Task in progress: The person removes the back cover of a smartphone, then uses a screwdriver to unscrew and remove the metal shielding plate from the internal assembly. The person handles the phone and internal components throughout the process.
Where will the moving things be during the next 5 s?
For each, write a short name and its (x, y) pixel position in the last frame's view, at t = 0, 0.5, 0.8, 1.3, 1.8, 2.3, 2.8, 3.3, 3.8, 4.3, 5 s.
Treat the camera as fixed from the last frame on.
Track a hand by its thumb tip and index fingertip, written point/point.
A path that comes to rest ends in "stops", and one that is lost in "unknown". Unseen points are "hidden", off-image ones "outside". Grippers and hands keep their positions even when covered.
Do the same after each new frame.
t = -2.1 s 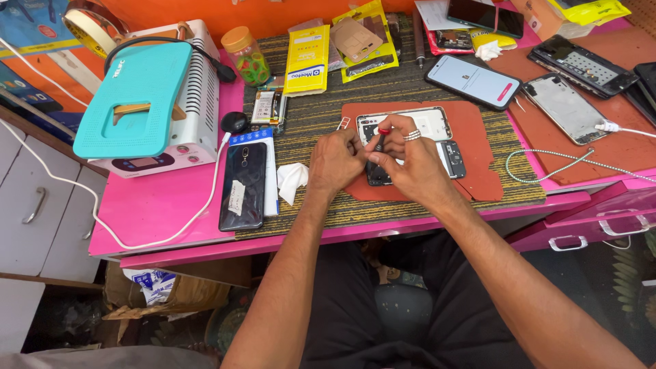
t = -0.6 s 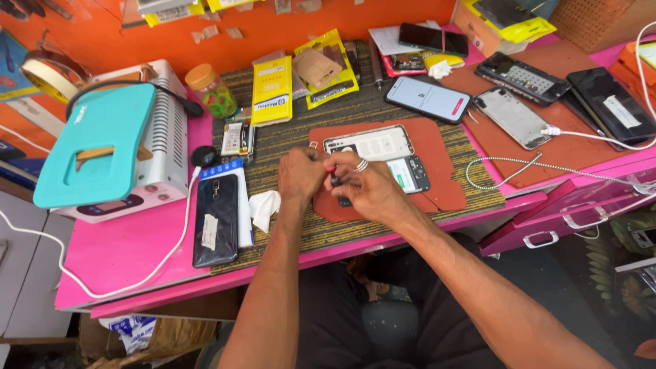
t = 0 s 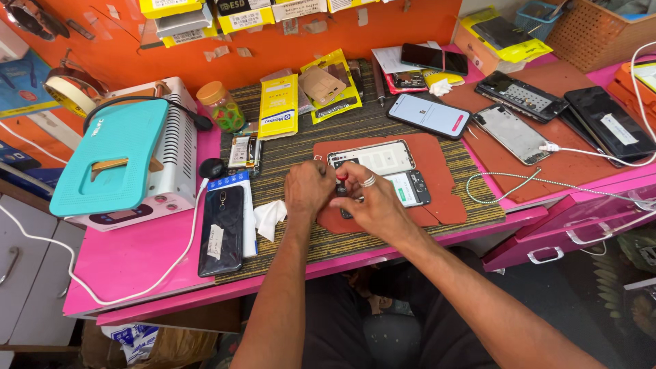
small screwdriver with red cap: (340, 184) (339, 182) (340, 178) (341, 181) (341, 174) (366, 133) (355, 103) (375, 138) (381, 136) stops
left hand: (329, 167)/(325, 173) (329, 163)/(323, 172) (329, 163)/(325, 169) (330, 165)/(325, 172) (328, 164)/(324, 173) (339, 170)/(335, 155) (344, 164)/(336, 164) (342, 163)/(340, 161) (341, 164)/(338, 162) (334, 194)/(359, 182) (329, 194)/(365, 187)
right hand: (335, 204)/(338, 172) (334, 198)/(339, 164) (333, 194)/(339, 162) (338, 194)/(340, 162) (339, 194)/(340, 159) (358, 147)/(377, 112) (357, 118)/(349, 93) (386, 132)/(365, 125) (368, 181)/(363, 179) (372, 166)/(372, 168) (376, 162)/(374, 163)

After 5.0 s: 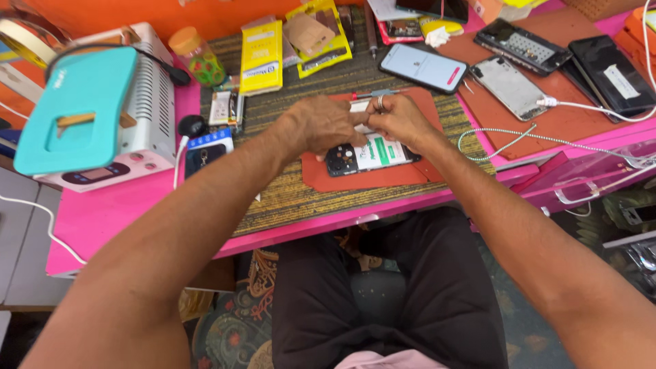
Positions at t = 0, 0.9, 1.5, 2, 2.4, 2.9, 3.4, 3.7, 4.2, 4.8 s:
black shielding plate: (340, 159) (329, 148) (341, 124) (338, 125) (337, 124) (335, 124) (333, 124) stops
left hand: (320, 157)/(358, 150) (306, 139)/(316, 136) (330, 136)/(331, 121) (330, 136)/(326, 117) (331, 133)/(323, 110) (329, 132)/(320, 111) (328, 132)/(319, 110) (327, 132)/(318, 111) (327, 133)/(318, 113) (325, 136)/(316, 116)
right hand: (370, 123)/(368, 124) (369, 122)/(368, 123) (366, 133)/(362, 133) (365, 120)/(366, 121) (367, 117)/(368, 117) (359, 122)/(357, 120) (356, 134)/(353, 134) (358, 136)/(351, 136) (356, 134)/(348, 134) (353, 154)/(353, 154)

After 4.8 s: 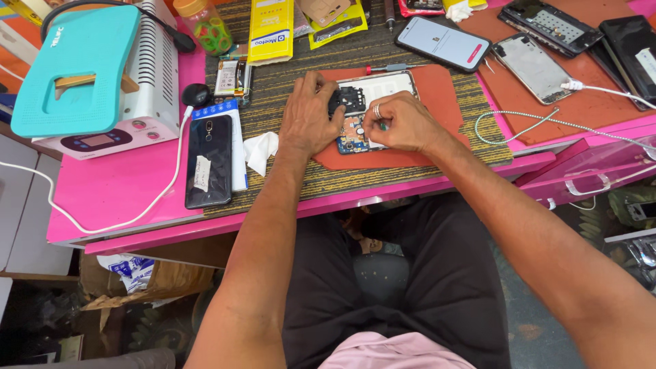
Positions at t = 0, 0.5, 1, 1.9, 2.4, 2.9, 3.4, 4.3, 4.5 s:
right hand: (370, 130)/(370, 130) (371, 134)/(367, 132) (370, 133)/(370, 130) (371, 133)/(371, 128) (370, 136)/(373, 129) (371, 132)/(372, 127) (368, 116)/(381, 115) (372, 132)/(383, 113) (388, 158)/(393, 117)

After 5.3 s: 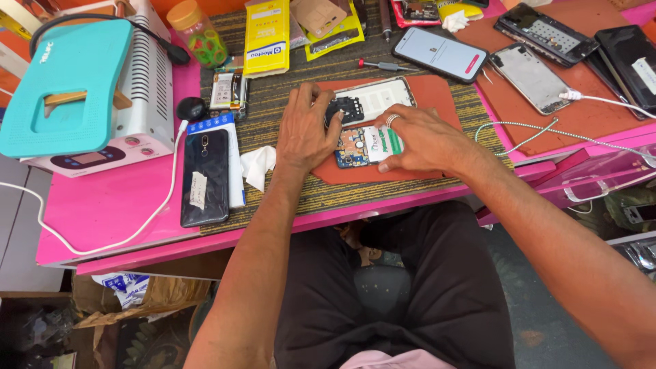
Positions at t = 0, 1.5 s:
opened smartphone with green-and-white battery: (380, 142) (360, 90)
left hand: (338, 116)/(331, 97) (366, 127)/(329, 76)
right hand: (384, 172)/(383, 131) (376, 95)/(376, 96)

